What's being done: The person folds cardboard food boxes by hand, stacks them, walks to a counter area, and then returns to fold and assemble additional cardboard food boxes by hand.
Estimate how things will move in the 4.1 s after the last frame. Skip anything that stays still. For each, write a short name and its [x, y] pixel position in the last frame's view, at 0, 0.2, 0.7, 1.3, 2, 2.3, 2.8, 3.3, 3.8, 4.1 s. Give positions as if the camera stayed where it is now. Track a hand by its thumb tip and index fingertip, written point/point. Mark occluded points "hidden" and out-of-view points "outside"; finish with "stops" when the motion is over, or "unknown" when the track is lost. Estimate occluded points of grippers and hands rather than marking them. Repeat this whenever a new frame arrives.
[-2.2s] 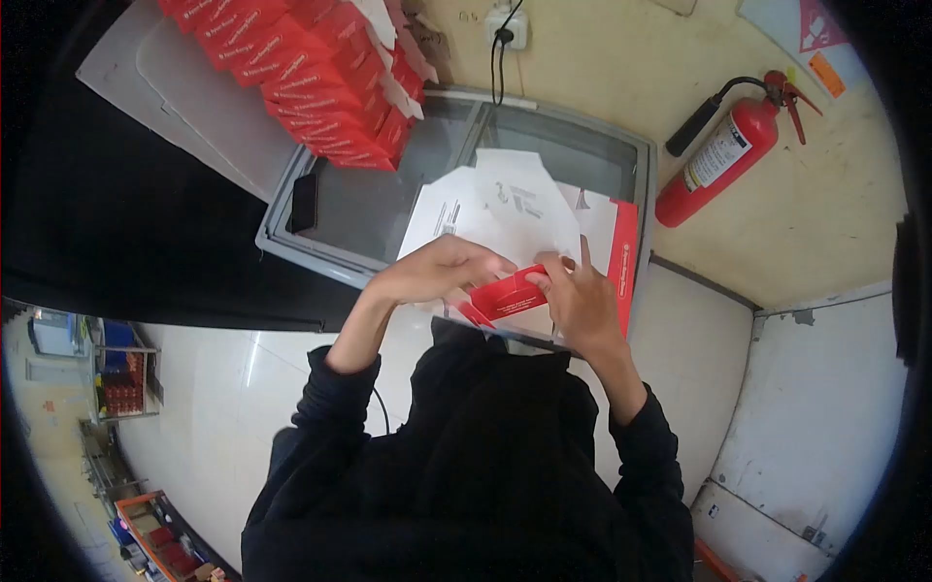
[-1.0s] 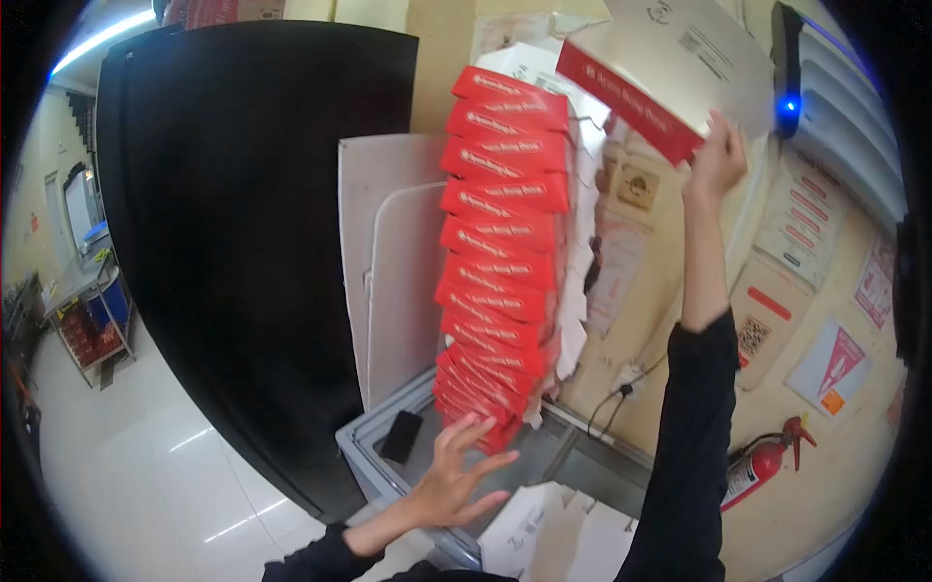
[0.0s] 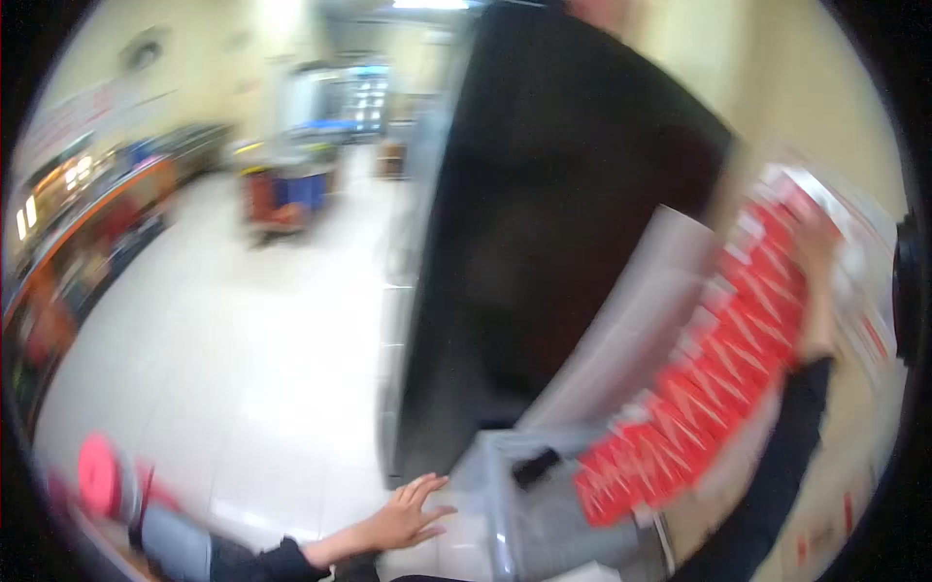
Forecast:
left hand: [447, 532]/[457, 510] [277, 469]/[273, 450] [138, 375]/[138, 375] [93, 353]/[96, 357] unknown
right hand: [778, 214]/[778, 185] [479, 203]/[476, 164] [259, 342]/[259, 338] [78, 381]/[75, 384] [73, 333]/[75, 333] unknown

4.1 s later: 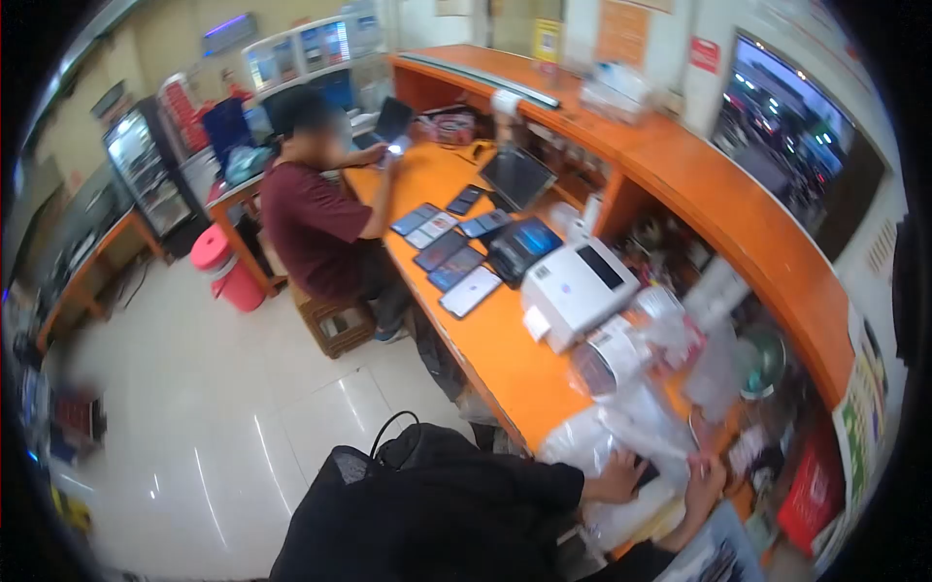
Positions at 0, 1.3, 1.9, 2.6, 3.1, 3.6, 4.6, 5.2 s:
black smartphone: [642, 473] [425, 184] [356, 165] hidden hidden hidden hidden hidden
left hand: [631, 493]/[642, 459] [424, 196]/[411, 183] [313, 207]/[330, 204] [105, 226]/[114, 213] [123, 200]/[125, 195] [150, 143]/[153, 137] [231, 126]/[232, 128] [227, 119]/[228, 121]
right hand: [692, 459]/[695, 457] [606, 407]/[632, 418] [340, 194]/[348, 183] [231, 298]/[233, 298] [175, 242]/[176, 244] [208, 229]/[211, 232] [238, 120]/[239, 120] [234, 112]/[234, 110]

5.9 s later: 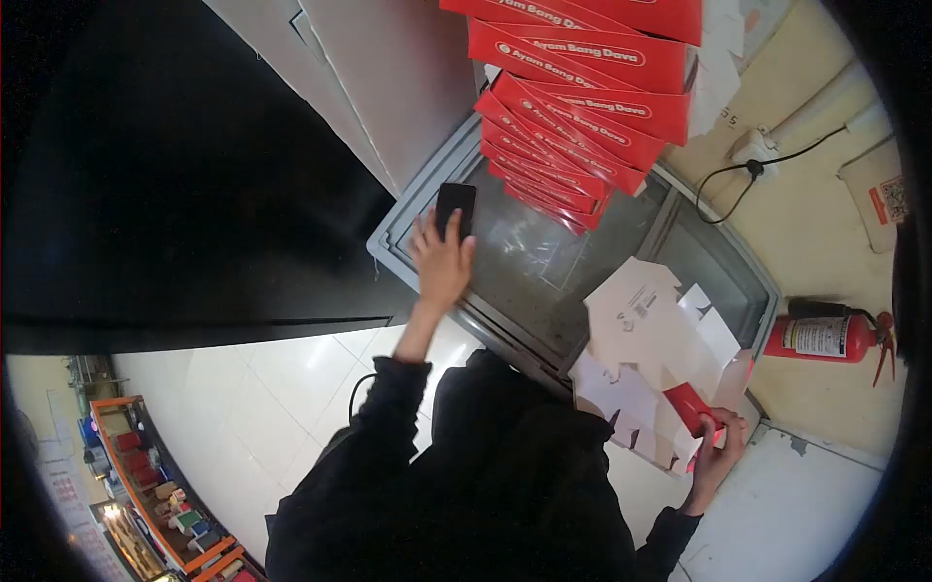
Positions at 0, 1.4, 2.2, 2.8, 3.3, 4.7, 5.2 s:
red and white cardboard food box: [673, 349] [641, 344] [685, 368] [721, 361] [726, 394] [725, 429] [763, 454]
left hand: [478, 243]/[466, 217] [619, 355]/[613, 339] [665, 399]/[673, 385] [665, 427]/[691, 412] [718, 443]/[740, 421] [706, 447]/[715, 431] [739, 489]/[769, 465]
right hand: [706, 417]/[711, 417] [693, 401]/[696, 398] [673, 419]/[680, 420] [728, 433]/[730, 406] [704, 445]/[736, 427] [737, 448]/[740, 446] [761, 483]/[761, 478]

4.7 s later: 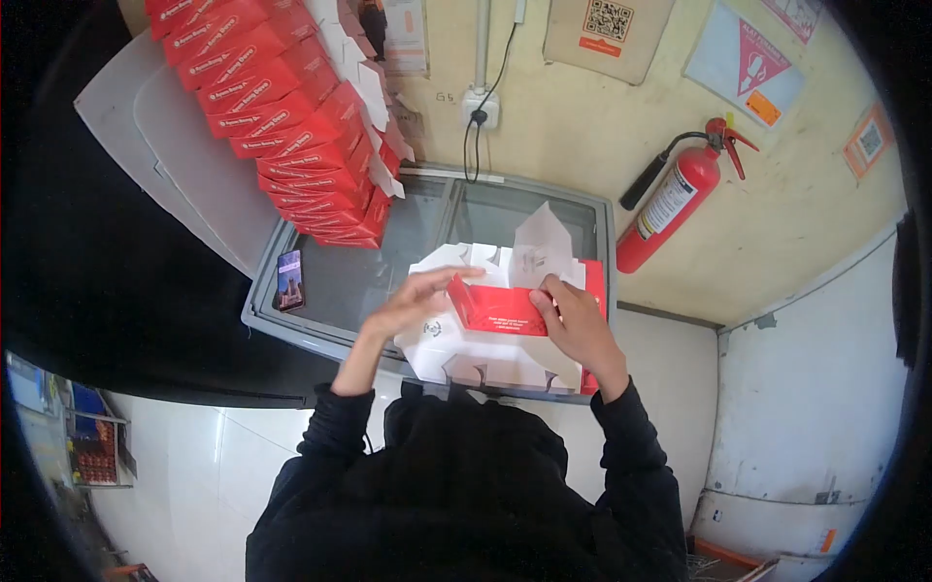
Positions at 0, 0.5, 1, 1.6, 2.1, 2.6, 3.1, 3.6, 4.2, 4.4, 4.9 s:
red and white cardboard food box: [507, 291] [496, 260] hidden hidden hidden hidden hidden hidden hidden hidden hidden
left hand: [466, 303]/[482, 292] [473, 295]/[486, 254] unknown
right hand: [531, 299]/[543, 298] [516, 281]/[519, 281] [312, 23]/outside [448, 146]/[488, 107] [403, 106]/[433, 78] [433, 135]/[450, 114] [442, 154]/[456, 135] [442, 172]/[450, 154] [432, 197]/[443, 181] [478, 238]/[487, 226] [512, 280]/[520, 266]

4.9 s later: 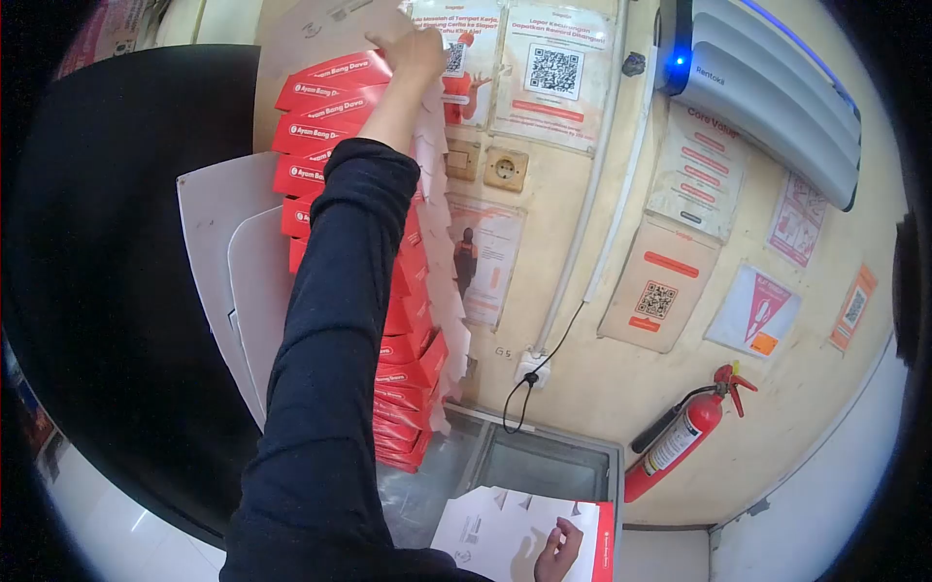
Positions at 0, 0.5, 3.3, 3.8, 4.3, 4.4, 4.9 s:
red and white cardboard food box: [344, 51] [355, 57] hidden hidden [317, 59] stops
red and white cardboard food box: [521, 535] [521, 535] [490, 546] [480, 555] [537, 538] [532, 552] [551, 581]
left hand: [438, 50]/[427, 41] [378, 30]/[385, 24] [542, 558]/[534, 554] [536, 553]/[523, 549] [539, 551]/[535, 544] [539, 554]/[533, 547] outside
right hand: [555, 530]/[561, 519] [528, 511]/[533, 502] unknown

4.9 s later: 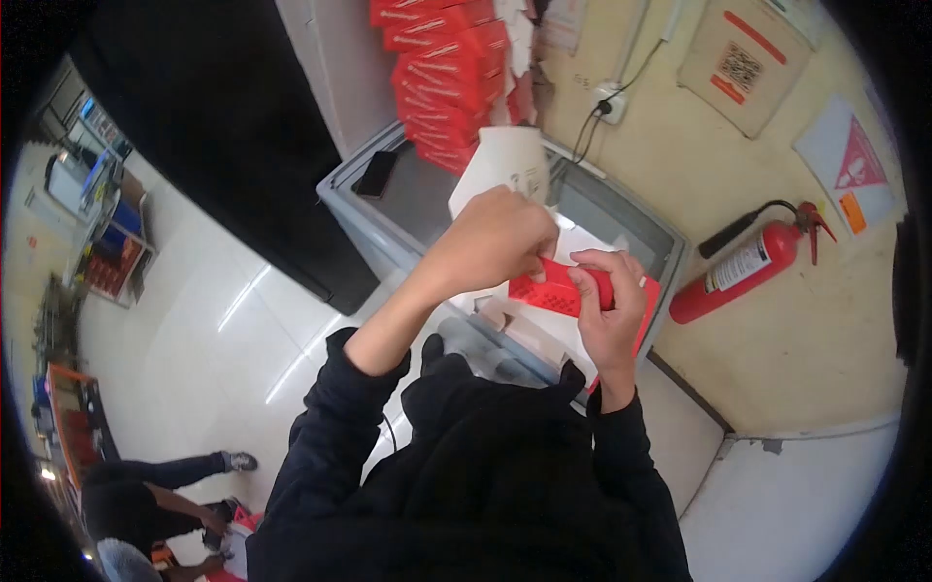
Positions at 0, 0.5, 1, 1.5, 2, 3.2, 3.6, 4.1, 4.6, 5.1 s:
red and white cardboard food box: [539, 240] [576, 236] [615, 258] [513, 205] [414, 173] [401, 185] [399, 200] [402, 172] [436, 160] [419, 196]
left hand: [536, 271]/[533, 249] [570, 261]/[566, 246] [592, 299]/[623, 253] [481, 306]/[478, 262] [393, 222]/[404, 218] [382, 204]/[392, 202] [368, 167]/[384, 183] [379, 200]/[395, 180] [434, 208]/[441, 200] [440, 220]/[444, 207]
right hand: [574, 261]/[577, 253] [595, 267]/[618, 247] [619, 281]/[644, 271] [532, 263]/[573, 240] [455, 199]/[461, 185] [409, 205]/[414, 185] [408, 209]/[418, 210] [404, 191]/[412, 200] [442, 225]/[443, 207] [554, 302]/[555, 292]

